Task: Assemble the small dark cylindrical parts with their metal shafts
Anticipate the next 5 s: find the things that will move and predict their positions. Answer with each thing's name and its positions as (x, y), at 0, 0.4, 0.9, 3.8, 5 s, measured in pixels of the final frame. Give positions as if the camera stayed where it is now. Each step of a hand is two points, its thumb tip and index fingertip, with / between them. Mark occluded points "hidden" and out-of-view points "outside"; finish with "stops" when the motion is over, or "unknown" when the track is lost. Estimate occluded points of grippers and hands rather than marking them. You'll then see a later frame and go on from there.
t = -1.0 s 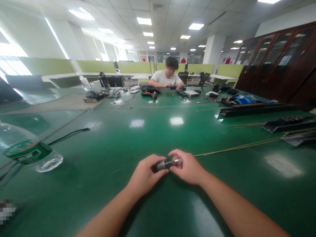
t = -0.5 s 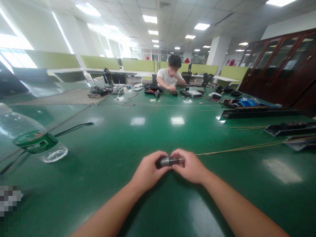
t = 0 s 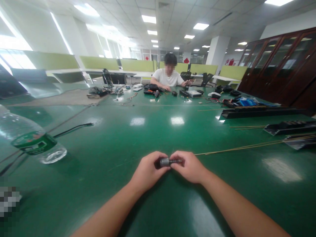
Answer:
dark cylindrical part with metal shaft: (167, 162) (167, 161) (166, 161) (37, 228) (37, 228)
left hand: (168, 167)/(168, 160) (168, 167)/(168, 160) (167, 166)/(167, 159) (159, 178)/(161, 160) unknown
right hand: (173, 166)/(169, 162) (172, 166)/(170, 163) (172, 166)/(170, 163) (173, 155)/(179, 164) (170, 167)/(174, 165)

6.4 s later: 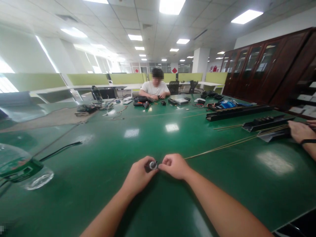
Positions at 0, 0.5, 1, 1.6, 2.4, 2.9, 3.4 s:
right hand: (159, 166)/(164, 167) (165, 171)/(161, 162) (166, 170)/(160, 164) (164, 171)/(159, 166) stops

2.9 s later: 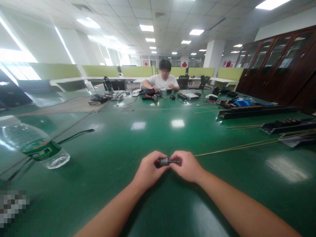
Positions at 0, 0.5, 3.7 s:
dark cylindrical part with metal shaft: (165, 162) (165, 161) (42, 236)
left hand: (167, 166)/(167, 160) (167, 164)/(166, 160) (138, 196)/(140, 180)
right hand: (172, 165)/(171, 163) (172, 164)/(172, 162) (165, 176)/(166, 171)

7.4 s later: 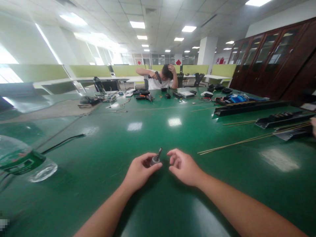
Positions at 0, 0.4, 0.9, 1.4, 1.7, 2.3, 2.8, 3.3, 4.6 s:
dark cylindrical part with metal shaft: (156, 159) (161, 165) (161, 166) (161, 166) (161, 166) (161, 166) (160, 166) (160, 166) (145, 154)
left hand: (161, 164)/(159, 159) (164, 170)/(164, 159) (163, 169)/(164, 163) (165, 169)/(165, 163) (165, 169)/(165, 163) (165, 170)/(165, 163) (165, 170)/(165, 163) (165, 170)/(165, 163) (152, 156)/(147, 151)
right hand: (171, 168)/(167, 156) (172, 169)/(168, 156) (167, 168)/(166, 164) (168, 168)/(165, 166) (169, 169)/(166, 166) (169, 169)/(167, 166) (169, 168)/(168, 166) (169, 169)/(168, 167) (171, 162)/(171, 160)

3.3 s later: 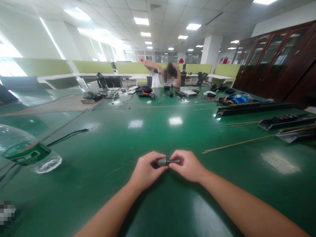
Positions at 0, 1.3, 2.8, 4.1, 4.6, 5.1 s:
dark cylindrical part with metal shaft: (163, 162) (148, 150) outside outside (76, 196) (101, 170)
left hand: (167, 166)/(167, 160) (155, 152)/(150, 147) (149, 186)/(155, 170) unknown
right hand: (171, 165)/(170, 163) (173, 159)/(173, 157) (172, 163)/(172, 160) (167, 172)/(169, 169) stops

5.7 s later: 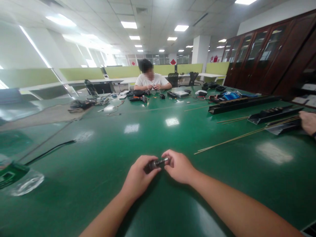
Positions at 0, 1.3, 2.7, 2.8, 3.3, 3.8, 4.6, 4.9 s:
right hand: (168, 167)/(162, 159) (165, 167)/(161, 165) (164, 166)/(162, 165) (164, 166)/(162, 164) (164, 167)/(162, 165) (163, 166)/(162, 164) (163, 164)/(163, 163) (165, 164)/(164, 162)

